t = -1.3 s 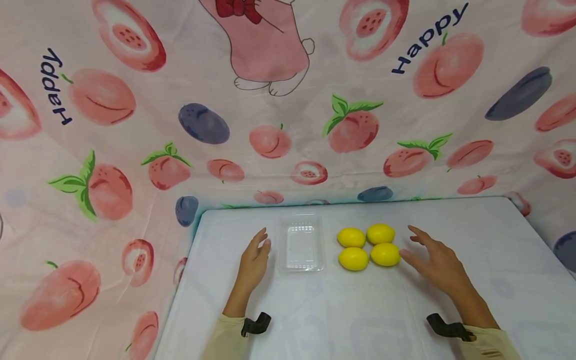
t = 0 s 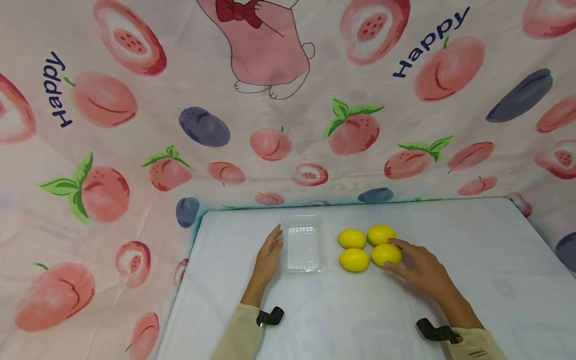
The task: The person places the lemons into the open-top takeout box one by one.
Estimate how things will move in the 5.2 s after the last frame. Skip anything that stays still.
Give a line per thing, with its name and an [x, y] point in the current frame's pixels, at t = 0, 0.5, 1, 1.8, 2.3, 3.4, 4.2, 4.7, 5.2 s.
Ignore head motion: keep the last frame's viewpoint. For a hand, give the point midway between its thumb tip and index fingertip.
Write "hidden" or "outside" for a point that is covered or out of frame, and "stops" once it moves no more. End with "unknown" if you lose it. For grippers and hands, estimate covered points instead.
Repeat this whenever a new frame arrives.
yellow lemon: [386, 255] [386, 256] [386, 256] [387, 255] [388, 255] [387, 252] [383, 248] [374, 244] [358, 236]
right hand: [387, 252] [386, 253] [385, 254] [387, 254] [388, 254] [387, 251] [381, 247] [372, 242] [356, 235]

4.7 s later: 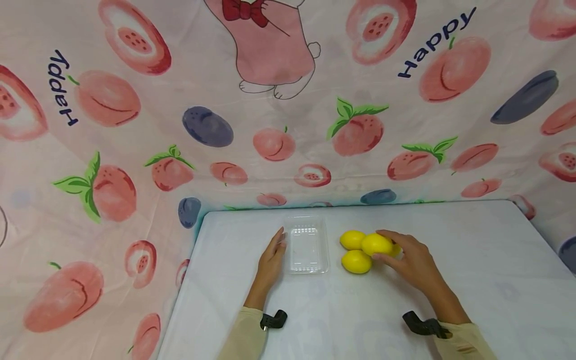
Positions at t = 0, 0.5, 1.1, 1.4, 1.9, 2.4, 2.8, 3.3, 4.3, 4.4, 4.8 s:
yellow lemon: [377, 245] [361, 238] [341, 234] [330, 232] [315, 227] [305, 224] [303, 224] [299, 225] [299, 230] stops
right hand: [375, 243] [359, 236] [340, 232] [329, 231] [314, 225] [304, 222] [301, 221] [297, 222] [297, 226] stops

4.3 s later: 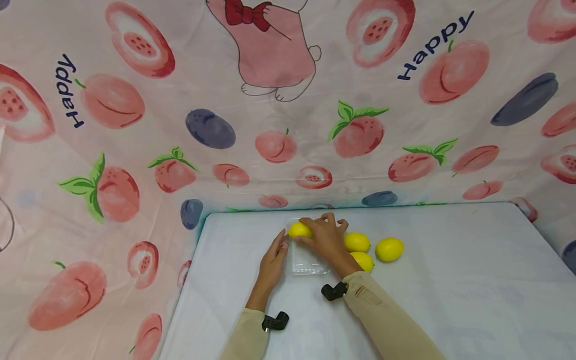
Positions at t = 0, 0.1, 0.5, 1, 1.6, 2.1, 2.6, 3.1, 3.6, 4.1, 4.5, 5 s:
right hand: [299, 228] [299, 229] [299, 230] [300, 230] [302, 229] [302, 229] [307, 223] [332, 216] [364, 216] [383, 226] [386, 235] [383, 245]

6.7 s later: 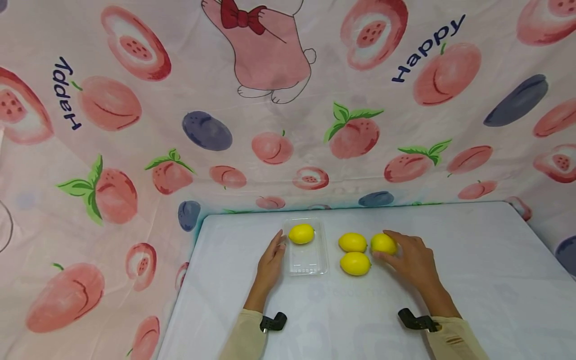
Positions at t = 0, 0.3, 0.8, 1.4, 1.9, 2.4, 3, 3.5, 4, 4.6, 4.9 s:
yellow lemon: [383, 245] [382, 242] [373, 237] [360, 234] [348, 232] [334, 231] [317, 236] [308, 239] [305, 242] [302, 246] [300, 248]
right hand: [381, 242] [378, 239] [371, 235] [357, 230] [344, 227] [330, 228] [313, 233] [304, 236] [302, 240] [298, 244] [297, 246]

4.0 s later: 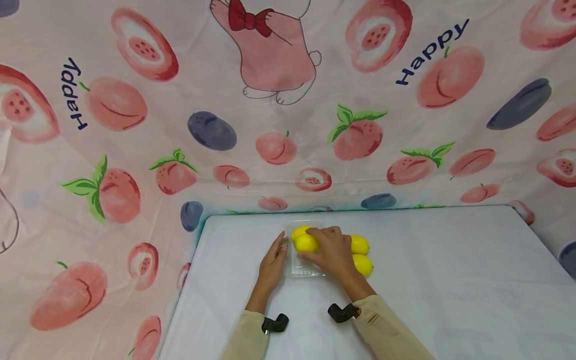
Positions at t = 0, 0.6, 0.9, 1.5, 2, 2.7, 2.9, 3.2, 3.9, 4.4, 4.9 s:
yellow lemon: [307, 244] [304, 248] [302, 250] [302, 252] [302, 252] [302, 253] [303, 254] [304, 259] stops
right hand: [304, 242] [300, 246] [299, 248] [298, 250] [298, 251] [298, 250] [299, 250] [302, 246] [318, 235] [333, 230] [349, 226]

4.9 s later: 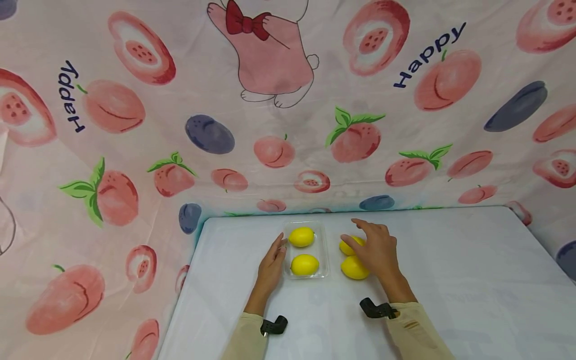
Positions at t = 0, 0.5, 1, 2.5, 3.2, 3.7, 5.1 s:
yellow lemon: [351, 246] [351, 246] [351, 246] [353, 246] [352, 242] [348, 238] [333, 235]
right hand: [348, 228] [359, 232] [361, 238] [358, 240] [356, 235] [351, 232] [335, 230]

